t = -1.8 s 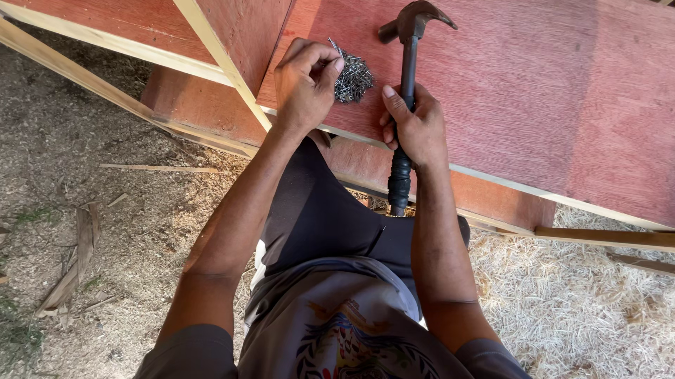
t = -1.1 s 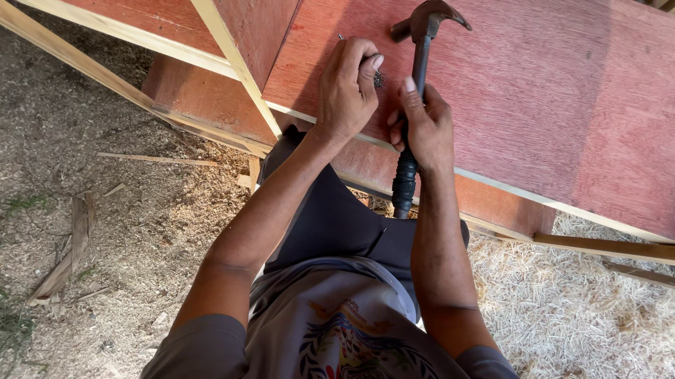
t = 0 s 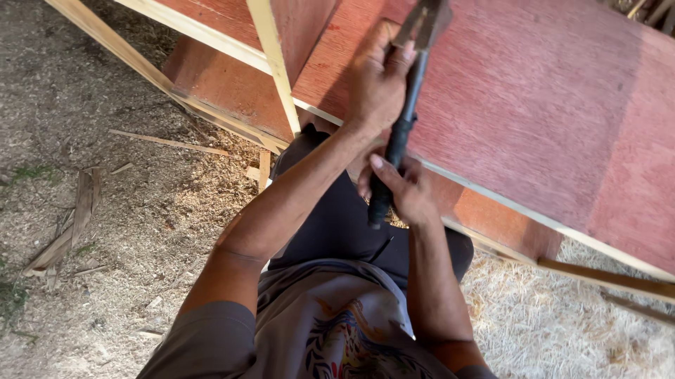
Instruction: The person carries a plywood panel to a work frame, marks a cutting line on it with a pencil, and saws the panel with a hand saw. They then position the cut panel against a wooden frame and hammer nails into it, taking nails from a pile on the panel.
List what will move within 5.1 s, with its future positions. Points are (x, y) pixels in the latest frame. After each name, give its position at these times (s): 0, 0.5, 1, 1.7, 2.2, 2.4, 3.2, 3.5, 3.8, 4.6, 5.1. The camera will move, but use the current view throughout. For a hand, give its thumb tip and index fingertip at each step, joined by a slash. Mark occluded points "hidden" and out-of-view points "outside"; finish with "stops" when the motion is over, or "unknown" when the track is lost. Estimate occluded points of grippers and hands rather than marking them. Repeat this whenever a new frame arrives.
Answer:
claw hammer with black grip: (409, 100) (399, 145) (365, 146) (508, 160) (429, 80) (413, 103) (347, 138) (338, 144) stops
left hand: (414, 45)/(416, 52) (415, 48)/(405, 41) (409, 65)/(406, 51) (383, 75)/(382, 67) (348, 61)/(342, 65) (320, 84)/(317, 77) (302, 98)/(298, 91) (303, 99)/(297, 92) (304, 100)/(299, 95) (293, 113)/(287, 113) (298, 104)/(286, 110)
right hand: (380, 156)/(376, 156) (476, 126)/(441, 137) (438, 106)/(413, 119) (434, 119)/(424, 135) (388, 141)/(401, 123) (396, 153)/(397, 128) (347, 172)/(357, 138) (338, 175)/(350, 142) (344, 174)/(355, 140) (336, 179)/(349, 145) (340, 179)/(354, 146)

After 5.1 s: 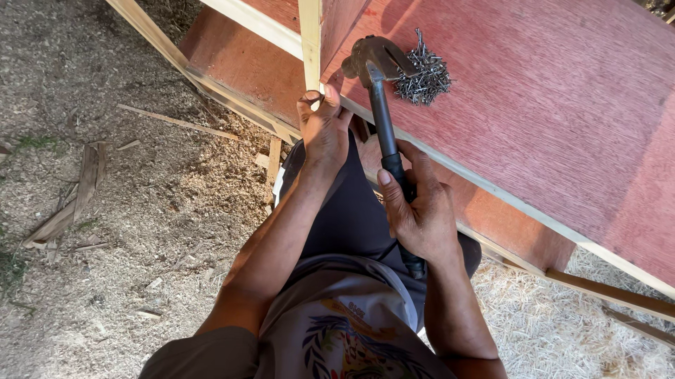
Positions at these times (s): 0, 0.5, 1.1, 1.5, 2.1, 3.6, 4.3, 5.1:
claw hammer with black grip: (385, 137) (384, 137) (381, 133) (381, 129) (380, 129) (374, 134) (400, 117) (399, 117)
right hand: (381, 172)/(395, 139) (380, 175)/(395, 141) (376, 170)/(390, 137) (378, 164)/(390, 132) (377, 165)/(390, 132) (377, 166)/(385, 132) (396, 161)/(404, 127) (394, 160)/(406, 126)

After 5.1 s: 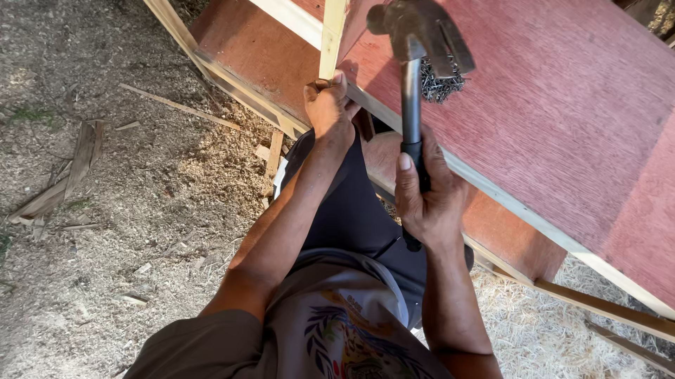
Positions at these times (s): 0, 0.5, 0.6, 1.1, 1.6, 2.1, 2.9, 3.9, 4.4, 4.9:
claw hammer with black grip: (411, 111) (381, 124) (381, 125) (500, 93) (485, 97) (485, 101) (487, 100) (532, 115) (542, 61) outside
small steel nail: hidden hidden hidden hidden hidden hidden (387, 48) (450, 35) hidden hidden
left hand: (342, 75)/(329, 80) (340, 74)/(329, 81) (339, 73)/(329, 81) (403, 86)/(396, 81) (430, 31)/(420, 20) (443, 95)/(446, 87) (381, 53)/(387, 44) (445, 41)/(445, 38) outside outside
right hand: (403, 153)/(418, 120) (381, 154)/(393, 123) (379, 155)/(394, 122) (479, 115)/(498, 89) (465, 116)/(483, 92) (468, 116)/(485, 93) (468, 116)/(485, 93) (508, 140)/(524, 111) (530, 77)/(536, 58) outside

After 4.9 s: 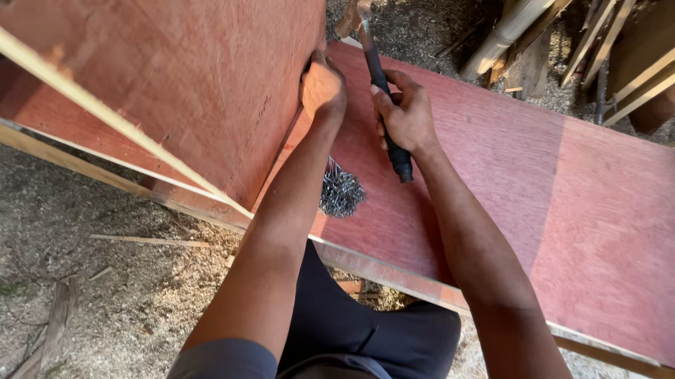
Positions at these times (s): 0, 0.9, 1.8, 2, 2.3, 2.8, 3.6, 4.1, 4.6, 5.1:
claw hammer with black grip: (380, 79) (376, 90) (373, 89) (377, 85) (381, 85) (429, 115) (452, 173) stops
long red plywood panel: (496, 195) (496, 195) (496, 195) (496, 195) (496, 195) (496, 195) (496, 195) (493, 210) (512, 231) (522, 230)
left hand: (328, 57)/(324, 55) (328, 61)/(326, 61) (331, 63)/(327, 68) (343, 82)/(334, 77) (361, 106)/(356, 81) (362, 94)/(355, 74) (471, 204)/(464, 168) (542, 323)/(564, 295) (554, 321)/(570, 300) (579, 324)/(592, 303)
right hand: (372, 89)/(376, 74) (372, 98)/(377, 81) (370, 97)/(372, 84) (372, 92)/(374, 81) (375, 89)/(378, 82) (419, 129)/(421, 126) (501, 218)/(521, 207) (601, 327)/(630, 352) (631, 330)/outside (674, 335)/outside

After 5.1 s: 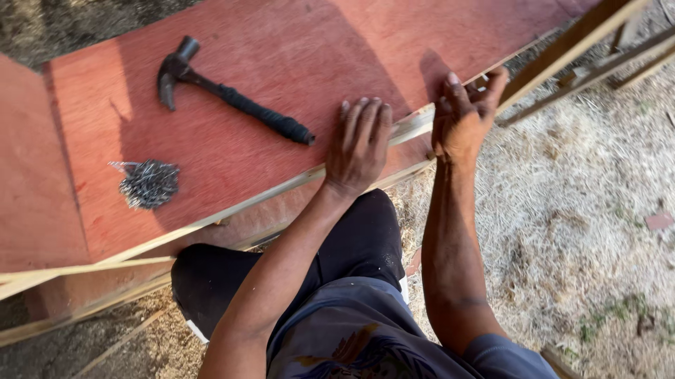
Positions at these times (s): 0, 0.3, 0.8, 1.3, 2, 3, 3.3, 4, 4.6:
claw hammer with black grip: (225, 94) (225, 94) (225, 94) (225, 94) (225, 94) (192, 75) (182, 90) (205, 99) (205, 99)
long red plywood panel: (311, 89) (317, 72) (314, 69) (310, 62) (303, 62) (283, 84) (283, 84) (301, 92) (302, 75)
left hand: (393, 125)/(385, 102) (388, 128)/(386, 105) (387, 123)/(383, 101) (387, 116)/(384, 93) (356, 132)/(343, 110) (181, 146)/(124, 124) (235, 156)/(180, 128) (371, 159)/(350, 121) (336, 134)/(341, 102)
right hand: (450, 76)/(484, 55) (449, 68)/(496, 34) (461, 67)/(527, 26) (460, 45)/outside (461, 34)/(542, 35) (225, 90)/(243, 86) (220, 103)/(236, 95) (444, 101)/(468, 108) (451, 64)/(488, 38)

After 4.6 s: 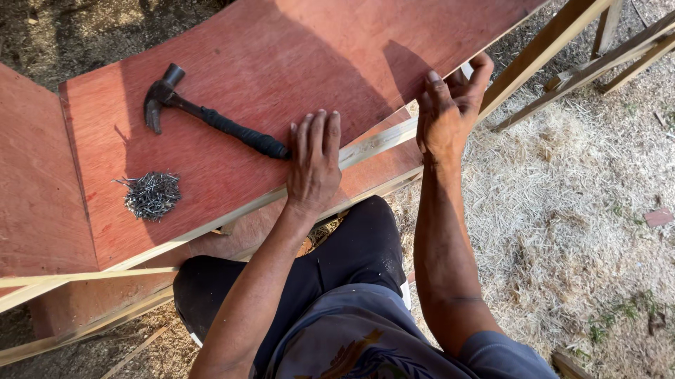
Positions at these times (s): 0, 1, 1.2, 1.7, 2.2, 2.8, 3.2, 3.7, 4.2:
claw hammer with black grip: (209, 116) (209, 116) (209, 116) (186, 115) (200, 113) (131, 74) (74, 96) (85, 104) (99, 102)
long red plywood panel: (295, 89) (280, 86) (282, 87) (274, 76) (270, 81) (252, 82) (252, 81) (253, 84) (252, 87)
left hand: (329, 144)/(332, 113) (335, 131)/(324, 99) (348, 133)/(324, 103) (353, 127)/(326, 97) (341, 138)/(317, 110) (279, 166)/(251, 145) (289, 166)/(252, 142) (293, 167)/(257, 144) (295, 168)/(261, 144)
right hand: (431, 74)/(464, 49) (427, 45)/(462, 6) (426, 49)/(476, 13) (225, 137)/(237, 104) (235, 130)/(245, 121) (150, 86)/(168, 107) (94, 97)/(123, 122) (103, 106)/(132, 129) (111, 102)/(137, 126)

